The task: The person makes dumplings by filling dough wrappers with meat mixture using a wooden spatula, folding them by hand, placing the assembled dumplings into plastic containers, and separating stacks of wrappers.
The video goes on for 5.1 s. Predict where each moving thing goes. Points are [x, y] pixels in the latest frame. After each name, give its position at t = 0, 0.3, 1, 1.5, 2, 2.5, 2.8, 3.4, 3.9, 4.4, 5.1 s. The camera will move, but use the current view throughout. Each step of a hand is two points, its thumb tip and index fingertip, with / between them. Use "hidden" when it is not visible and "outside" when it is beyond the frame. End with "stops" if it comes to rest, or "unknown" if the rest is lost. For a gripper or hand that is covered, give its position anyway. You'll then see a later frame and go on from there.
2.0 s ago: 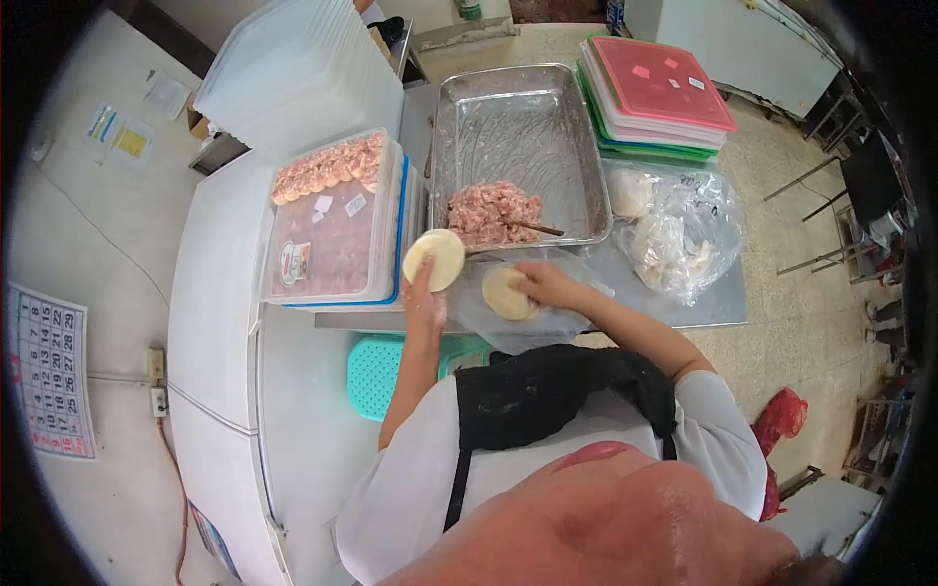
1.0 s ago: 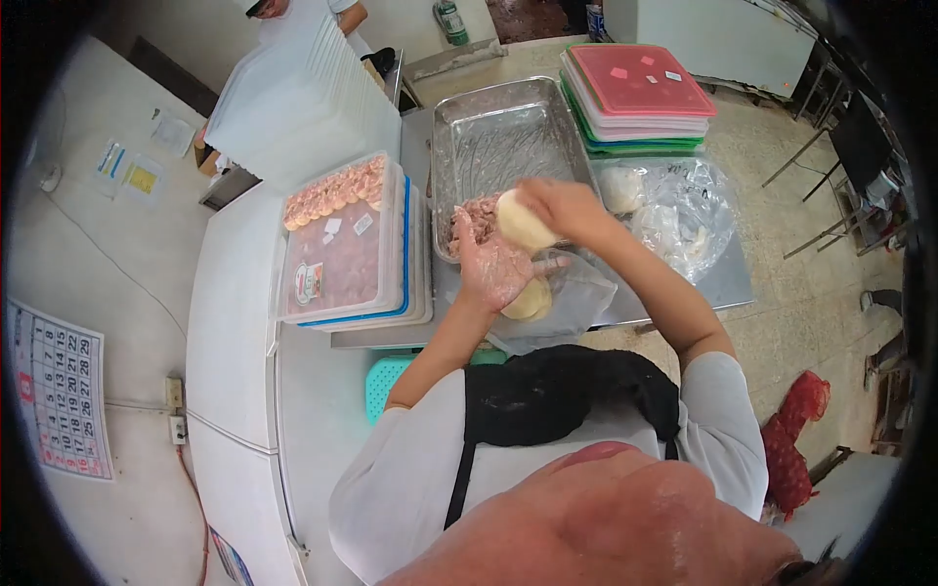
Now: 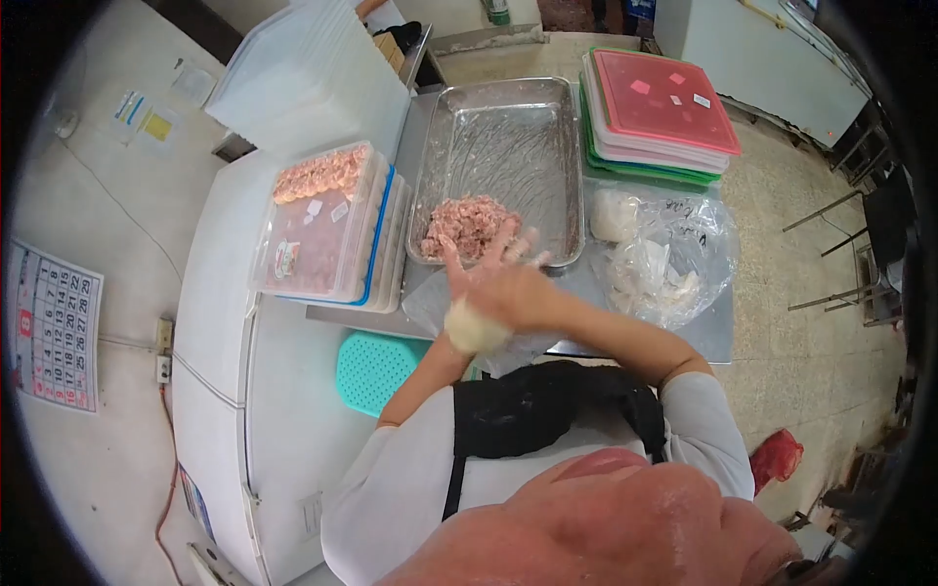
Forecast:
stack of round dough wrappers: [476, 325] [457, 314] [458, 297] [478, 300] stops
wooden spatula: [502, 246] [502, 246] [502, 246] [488, 241] [498, 229] [444, 215] [453, 260] [466, 263] [462, 250] [476, 253] [479, 217]
left hand: [441, 241]/[519, 223] [419, 248]/[498, 225] [424, 283]/[450, 276] [470, 307]/[463, 289] [460, 292]/[453, 278] [436, 303]/[439, 303] [439, 288]/[441, 281] [460, 292]/[462, 288] [456, 280]/[459, 274] [428, 283]/[428, 278] [413, 257]/[428, 244]
right hand: [481, 298]/[473, 282] [459, 299]/[457, 277] [460, 279]/[465, 268] [508, 251]/[509, 242] [521, 228]/[520, 225] [476, 209]/[479, 207] [467, 254]/[474, 252] [474, 254]/[495, 253] [468, 245]/[480, 246] [484, 241]/[498, 247] [481, 222]/[479, 235]

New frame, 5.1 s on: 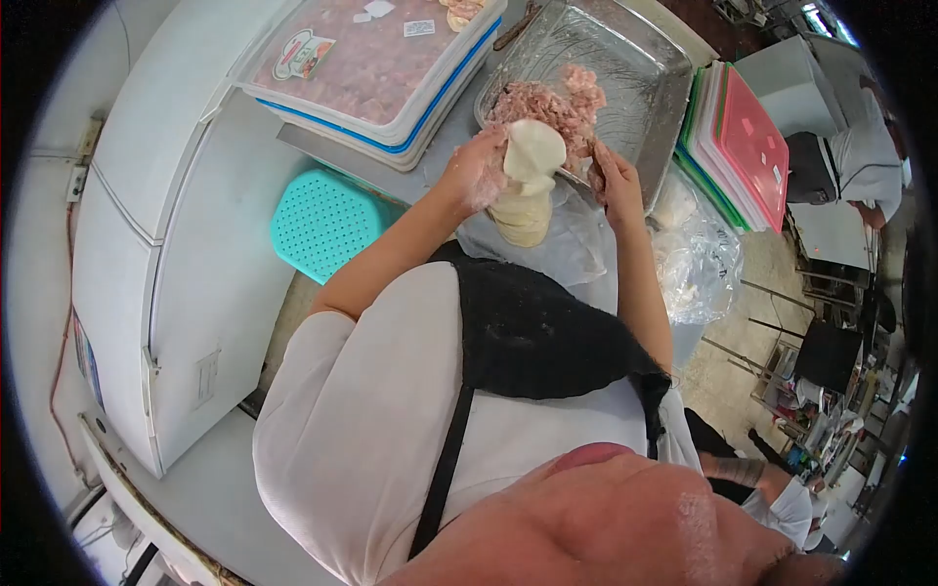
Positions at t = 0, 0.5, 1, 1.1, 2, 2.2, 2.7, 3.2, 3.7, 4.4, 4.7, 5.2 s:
wooden spatula: [591, 135] [592, 129] [574, 132] [584, 124] [615, 165] [595, 162] [620, 189] [571, 137] [602, 151] [606, 175] [569, 127] [559, 163]
dumpling wrapper / dumpling: [533, 151] [557, 108] [527, 91] [533, 93] [552, 137] [545, 132] [579, 150] [521, 102] [380, 11] [443, 6] stops
left hand: [505, 132]/[524, 127] [534, 68]/[564, 71] [498, 44]/[547, 67] [500, 46]/[547, 67] [582, 167]/[580, 142] [573, 158]/[561, 132] [598, 190]/[608, 160] [543, 140]/[548, 102] [380, 28]/outside [443, 18]/outside [519, 161]/[528, 138] [533, 200]/[535, 180]
right hand: [599, 144]/[581, 151] [599, 147]/[586, 139] [616, 166]/[620, 153] [614, 161]/[620, 151] [638, 180]/[632, 162] [614, 174]/[609, 158] [641, 212]/[635, 191] [622, 186]/[622, 162] [608, 197]/[600, 185] [613, 210]/[612, 197] [607, 146]/[614, 150] [578, 163]/[581, 169]

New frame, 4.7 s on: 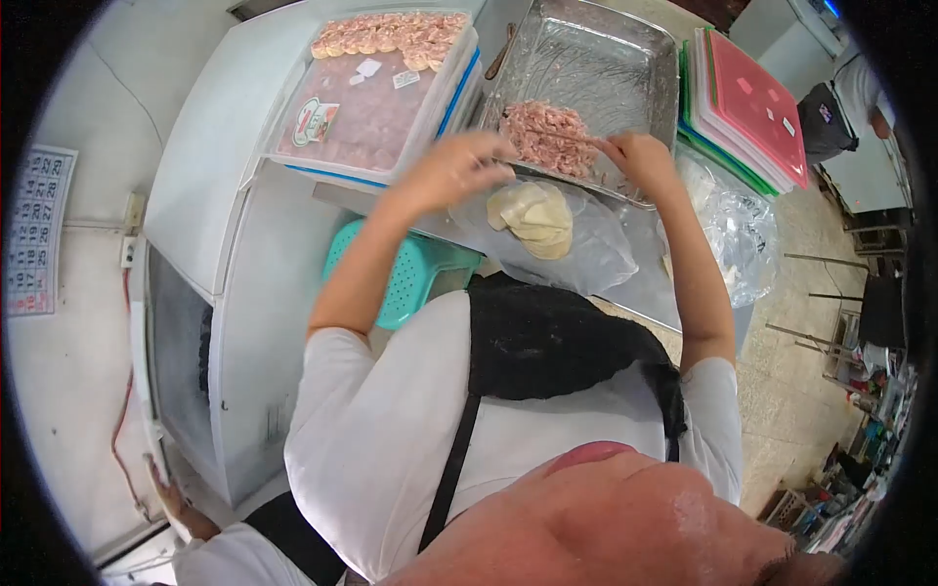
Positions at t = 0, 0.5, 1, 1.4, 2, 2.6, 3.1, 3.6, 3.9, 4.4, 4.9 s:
wooden spatula: [563, 135] [564, 171] [560, 183] [541, 175] [596, 138] [559, 146] [525, 133] [607, 170] [609, 168] [620, 159] [576, 146]
dumpling wrapper / dumpling: hidden hidden [524, 189] [513, 174] [520, 141] [514, 125] [505, 122] [543, 133] [556, 154] [549, 145] [519, 127]
left hand: [508, 177]/[514, 153] [543, 211]/[542, 192] [517, 194]/[514, 180] [512, 186]/[509, 171] [522, 139]/[526, 131] [448, 97]/[505, 91] [460, 81]/[513, 84] [573, 161]/[576, 119] [575, 173]/[573, 153] [572, 160]/[557, 130] [545, 147]/[545, 126]
right hand: [601, 143]/[612, 146] [580, 167]/[587, 172] [580, 167]/[590, 173] [559, 166]/[563, 172] [611, 148]/[599, 164] [576, 165]/[579, 156] [579, 168]/[576, 151] [627, 171]/[615, 170] [627, 176]/[617, 162] [645, 178]/[641, 169] [617, 175]/[611, 156]

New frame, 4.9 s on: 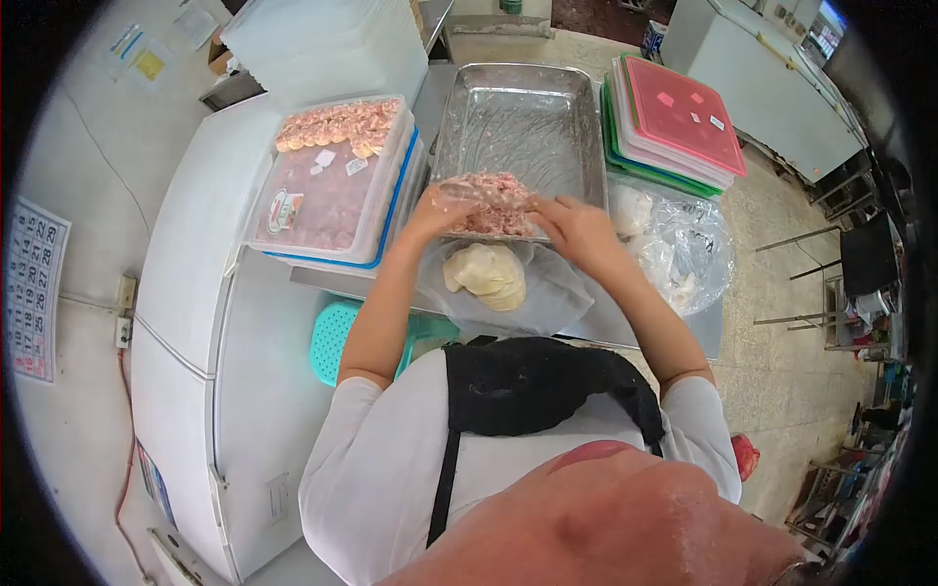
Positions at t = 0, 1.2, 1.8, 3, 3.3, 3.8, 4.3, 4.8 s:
wooden spatula: [498, 201] [494, 197] [520, 180] [529, 178] [516, 194] [530, 195] [543, 205] [538, 203]
dumpling wrapper / dumpling: [456, 195] [453, 187] [318, 148] hidden hidden hidden hidden hidden
round dough wrapper: hidden hidden hidden hidden hidden [486, 254] [476, 206] [443, 180]
left hand: [479, 208]/[478, 189] [468, 202]/[458, 188] [331, 159]/[311, 132] [482, 280]/[490, 259] [483, 283]/[494, 262] [479, 257]/[480, 252] [460, 190]/[472, 185] [447, 172]/[435, 173]
right hand: [539, 217]/[532, 202] [531, 224]/[531, 207] [548, 204]/[552, 197] [553, 207]/[552, 203] [543, 212]/[542, 208] [546, 211]/[554, 211] [549, 207]/[556, 211] [549, 209]/[549, 209]

